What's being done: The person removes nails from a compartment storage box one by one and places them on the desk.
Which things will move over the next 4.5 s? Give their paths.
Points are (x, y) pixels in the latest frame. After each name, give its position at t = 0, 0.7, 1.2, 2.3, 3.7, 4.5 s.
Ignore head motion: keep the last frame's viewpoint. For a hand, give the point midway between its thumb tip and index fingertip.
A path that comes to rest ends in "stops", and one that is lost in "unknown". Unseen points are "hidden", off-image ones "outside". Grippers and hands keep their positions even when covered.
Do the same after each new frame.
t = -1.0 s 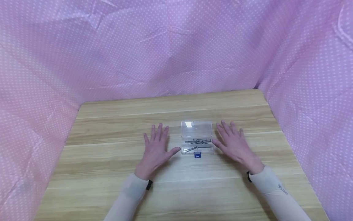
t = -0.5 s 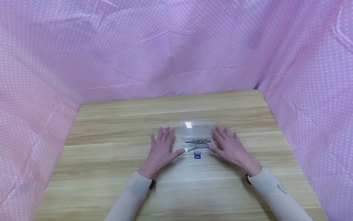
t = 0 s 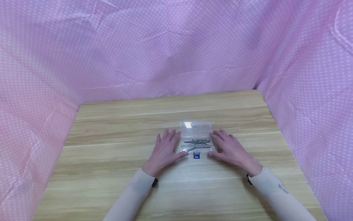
right hand: (209, 145) (209, 146) (206, 144) (200, 140) stops

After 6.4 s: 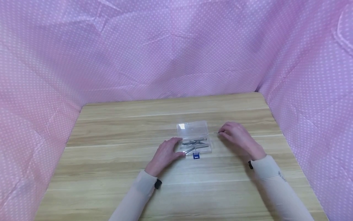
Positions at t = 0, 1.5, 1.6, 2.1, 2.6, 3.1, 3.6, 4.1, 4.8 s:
right hand: (220, 135) (219, 133) (219, 133) (219, 133) (219, 133) (216, 132) (207, 136) (198, 141) (193, 144)

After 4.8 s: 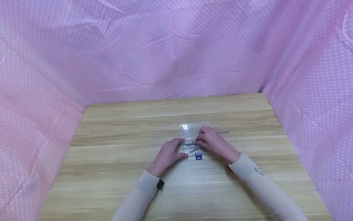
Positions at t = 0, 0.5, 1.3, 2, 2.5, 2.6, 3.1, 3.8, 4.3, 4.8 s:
silver metal nail: hidden hidden hidden (197, 142) (197, 142) (197, 142) (199, 141) (205, 138) (211, 136) (216, 135)
right hand: (195, 144) (194, 145) (197, 146) (197, 144) (198, 143) (198, 142) (200, 141) (208, 139) (214, 138) (220, 136)

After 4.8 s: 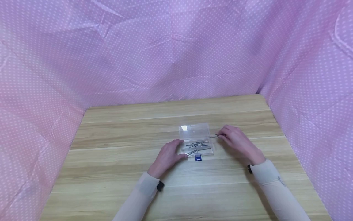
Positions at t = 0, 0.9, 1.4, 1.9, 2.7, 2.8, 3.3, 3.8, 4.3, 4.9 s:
silver metal nail: (215, 136) (221, 136) (221, 136) stops
right hand: (219, 138) (226, 136) (225, 135) (225, 136) (225, 136) (226, 136) (226, 135) (218, 138) (210, 142) (205, 144)

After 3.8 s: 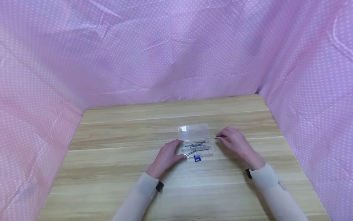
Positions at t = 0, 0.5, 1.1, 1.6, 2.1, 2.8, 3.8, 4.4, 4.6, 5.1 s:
right hand: (218, 139) (210, 142) (204, 145) (202, 145) (201, 145) (200, 147) (198, 147) stops

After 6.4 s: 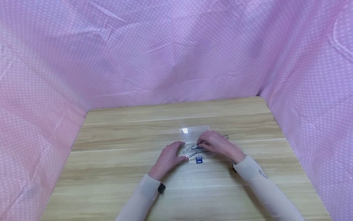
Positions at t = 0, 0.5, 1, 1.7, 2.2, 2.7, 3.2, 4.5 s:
silver metal nail: (197, 145) (199, 144) (203, 142) (214, 140) (220, 140) stops
right hand: (198, 147) (199, 146) (204, 144) (214, 141) (219, 141) stops

